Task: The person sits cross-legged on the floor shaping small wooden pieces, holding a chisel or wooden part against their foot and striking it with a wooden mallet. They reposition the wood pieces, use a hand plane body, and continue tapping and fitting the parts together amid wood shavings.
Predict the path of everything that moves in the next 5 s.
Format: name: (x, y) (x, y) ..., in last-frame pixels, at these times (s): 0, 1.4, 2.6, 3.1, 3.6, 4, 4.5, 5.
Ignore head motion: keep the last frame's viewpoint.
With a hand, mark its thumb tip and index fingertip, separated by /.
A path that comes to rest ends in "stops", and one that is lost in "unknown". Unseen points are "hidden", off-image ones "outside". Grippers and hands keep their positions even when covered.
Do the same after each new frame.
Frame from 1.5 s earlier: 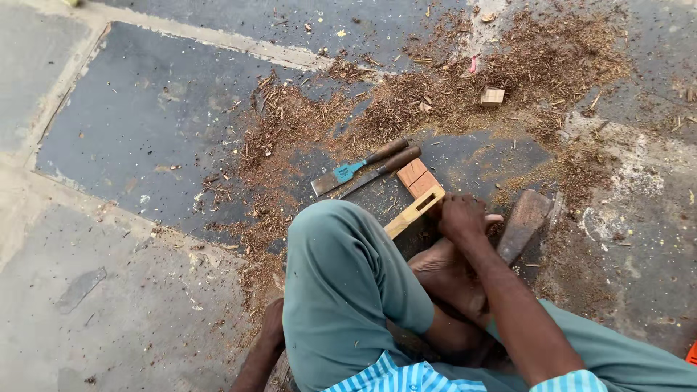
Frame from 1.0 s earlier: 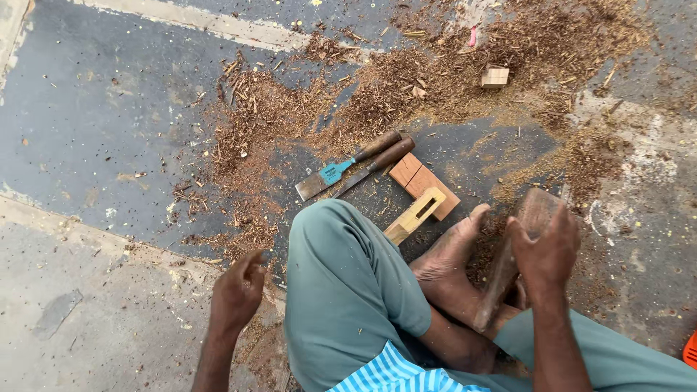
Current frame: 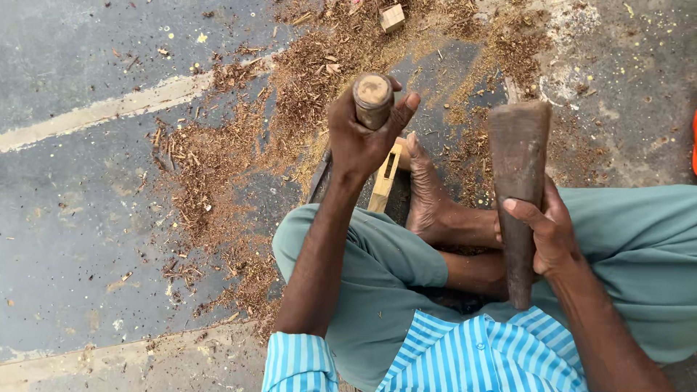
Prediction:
dark wooden mallet: (518, 180) (650, 292) (445, 154) (494, 156) (447, 163) (444, 134) (439, 139) (489, 147)
wide chisel with teal blade: (372, 103) (482, 134) hidden (358, 131) hidden hidden hidden (390, 149)
left hand: (413, 101)/(394, 98) (486, 158)/(491, 129) (408, 128)/(407, 109) (395, 138)/(381, 135) (421, 147)/(423, 128) (403, 149)/(401, 128) (410, 158)/(400, 122) (414, 153)/(414, 129)
right hand: (512, 205)/(515, 177) (581, 240)/(607, 193) (453, 229)/(468, 116) (513, 262)/(573, 157) (476, 251)/(497, 147) (451, 236)/(485, 113) (462, 229)/(488, 110) (492, 245)/(558, 118)

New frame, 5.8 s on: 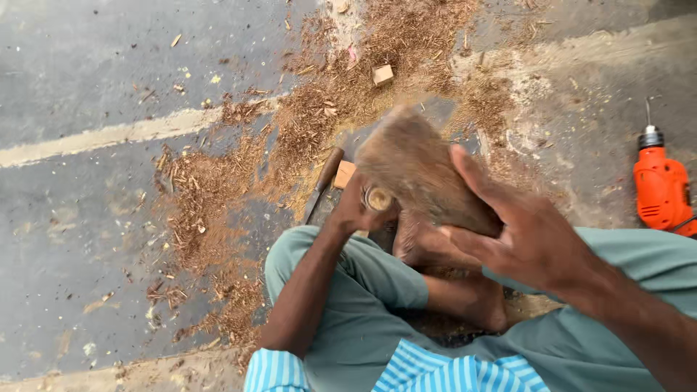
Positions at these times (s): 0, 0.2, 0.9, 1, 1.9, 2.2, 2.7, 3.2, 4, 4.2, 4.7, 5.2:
dark wooden mallet: (430, 180) (490, 167) (543, 158) (475, 164) (505, 158) (485, 161) (417, 166) (450, 126) (410, 157) (446, 144) (491, 233) (480, 231)
wide chisel with teal blade: (377, 199) (370, 155) (426, 165) (420, 174) (385, 170) (417, 189) (398, 185) (381, 182) (382, 171) (382, 169) (365, 139) (311, 191)
left hand: (404, 189)/(394, 154) (402, 161)/(386, 165) (442, 177)/(439, 165) (439, 184)/(436, 168) (411, 174)/(395, 177) (430, 194)/(420, 179) (408, 196)/(408, 161) (404, 193)/(396, 153) (404, 173)/(401, 154) (405, 173)/(404, 152) (395, 135)/(371, 119) (378, 182)/(363, 177)
right hand: (451, 232)/(467, 136) (492, 237)/(534, 148) (505, 226)/(536, 175) (492, 222)/(523, 146) (524, 244)/(561, 156) (474, 225)/(521, 125) (441, 236)/(456, 136) (434, 219)/(449, 109) (432, 213)/(448, 95) (453, 221)/(476, 127) (480, 234)/(494, 211) (466, 225)/(477, 207)

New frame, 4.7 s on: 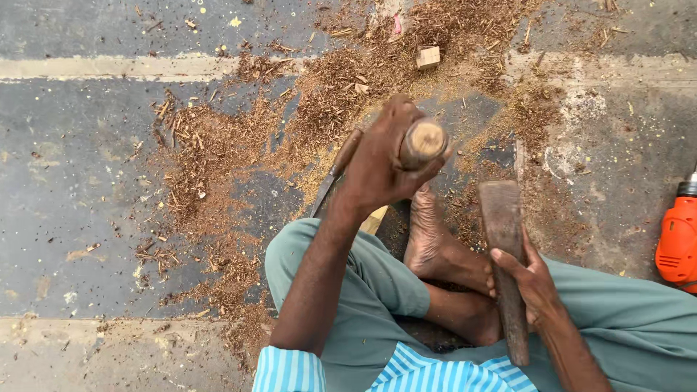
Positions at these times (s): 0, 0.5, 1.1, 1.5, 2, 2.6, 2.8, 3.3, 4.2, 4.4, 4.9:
dark wooden mallet: (505, 256) (494, 251) (472, 252) (473, 256) (488, 262) (485, 262) (497, 259) (594, 235) (535, 197) (640, 177) (599, 207)
wide chisel with teal blade: (414, 150) (327, 176) (363, 159) (373, 175) (382, 135) (409, 139) (416, 160) (450, 177) (435, 179) (450, 183) (442, 155)
left hand: (450, 154)/(426, 130) (400, 180)/(385, 170) (408, 170)/(391, 160) (428, 169)/(411, 164) (413, 126)/(397, 121) (430, 139)/(421, 115) (455, 169)/(442, 159) (485, 187)/(469, 176) (474, 202)/(471, 177) (474, 203)/(470, 181) (466, 168)/(460, 156)
right hand: (496, 256)/(512, 232) (483, 244)/(496, 224) (464, 241)/(474, 219) (466, 246)/(476, 223) (479, 253)/(492, 228) (475, 254)/(496, 229) (492, 261)/(495, 236) (551, 290)/(555, 257) (557, 246)/(596, 169) (548, 253)/(554, 169) (577, 263)/(631, 184)

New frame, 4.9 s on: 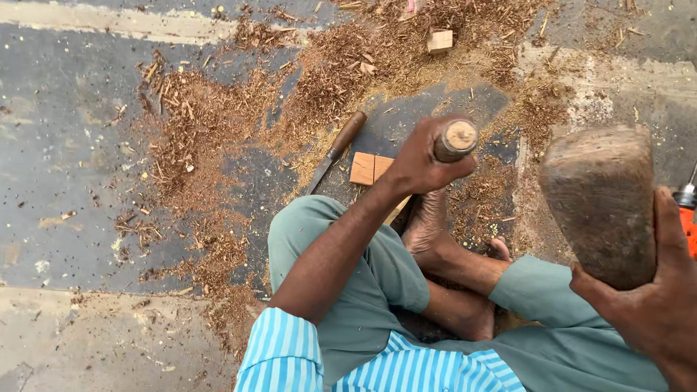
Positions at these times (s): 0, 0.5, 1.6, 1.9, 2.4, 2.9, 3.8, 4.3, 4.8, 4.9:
dark wooden mallet: (604, 212) (564, 187) (597, 202) (619, 203) (621, 154) (589, 165) (621, 203) (663, 202) (547, 217) (528, 223)
wide chisel with teal blade: (449, 146) (456, 167) (453, 144) (460, 157) (461, 164) (484, 163) (491, 183) (468, 187) (449, 208) (445, 197)
left hand: (473, 162)/(467, 148) (480, 187)/(476, 165) (470, 166)/(471, 147) (486, 177)/(493, 155) (476, 182)/(488, 154) (494, 184)/(503, 164) (487, 212)/(511, 186) (484, 198)/(492, 172) (458, 224)/(471, 202) (448, 226)/(460, 203)
right hand: (574, 267)/(641, 192) (572, 262)/(632, 185) (568, 264)/(659, 183) (579, 266)/(627, 227) (579, 229)/(612, 133) (579, 239)/(630, 166) (592, 262)/outside (574, 263)/(641, 190) (548, 263)/(588, 199) (540, 266)/(567, 199)

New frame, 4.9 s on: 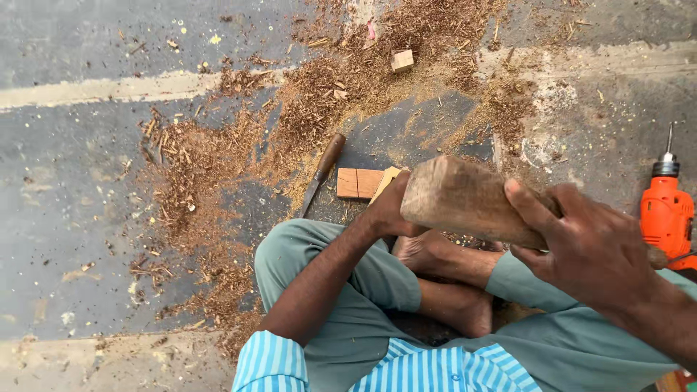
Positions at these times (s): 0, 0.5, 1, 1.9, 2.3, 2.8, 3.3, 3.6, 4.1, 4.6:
dark wooden mallet: (495, 209) (499, 195) (521, 230) (479, 213) (479, 213) (491, 236) (507, 256) (513, 251) (516, 186) (528, 236)
wide chisel with teal blade: (415, 197) (387, 149) (360, 102) (275, 168) stops
narrow dark chisel with wooden handle: (320, 175) (320, 175) (320, 175) (320, 175) (320, 175) (336, 149) (398, 150) (415, 158) (416, 176) (409, 215)
pale slotted wooden piece: (384, 185) (384, 185) (384, 185) (386, 190) (405, 192) (390, 194) stops
reddish rectangular wood block: (366, 184) (366, 184) (366, 184) (366, 183) (386, 180) (391, 190) stops
left hand: (429, 225)/(437, 202) (446, 200)/(447, 179) (381, 119)/(359, 108) (381, 202)/(362, 191) (389, 203)/(366, 193) (339, 144)/(328, 139) (433, 158)/(421, 156) (445, 170)/(430, 170) (439, 185)/(434, 177) (429, 213)/(418, 206)
right hand: (519, 249)/(526, 182) (504, 244)/(529, 156) (507, 240)/(521, 209) (388, 192)/(400, 150) (394, 207)/(409, 162) (473, 230)/(517, 204) (504, 265)/(492, 256) (503, 274)/(503, 250) (506, 226)/(546, 144) (510, 259)/(532, 211)

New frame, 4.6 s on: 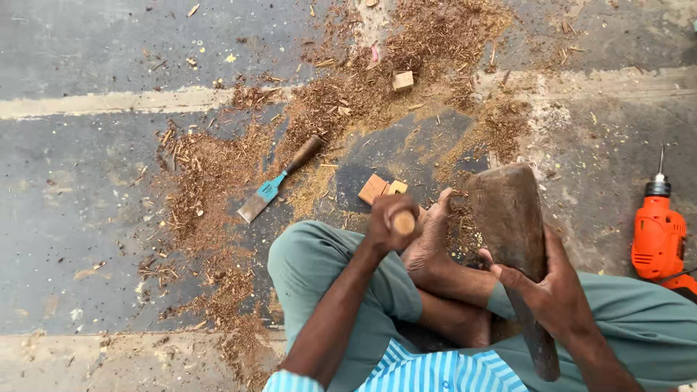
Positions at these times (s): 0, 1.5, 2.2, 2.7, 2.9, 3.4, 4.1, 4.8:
dark wooden mallet: (516, 248) (626, 305) (646, 318) (538, 194) (509, 161) (528, 238) (534, 262) (510, 219)
narrow dark chisel with wooden handle: (401, 223) (420, 174) (401, 159) (423, 178) (418, 171) (429, 137) (407, 147) (424, 182)
left hand: (423, 223)/(412, 217) (445, 179)/(438, 170) (434, 165)/(428, 160) (445, 185)/(438, 173) (436, 176)/(435, 164) (452, 137)/(447, 130) (445, 145)/(436, 144) (452, 171)/(445, 166)
right hand: (499, 270)/(521, 225) (636, 287)/(631, 256) (613, 260)/(652, 233) (468, 206)/(497, 157) (473, 186)/(502, 142) (511, 256)/(526, 236) (520, 279)/(531, 266) (494, 247)/(513, 202)

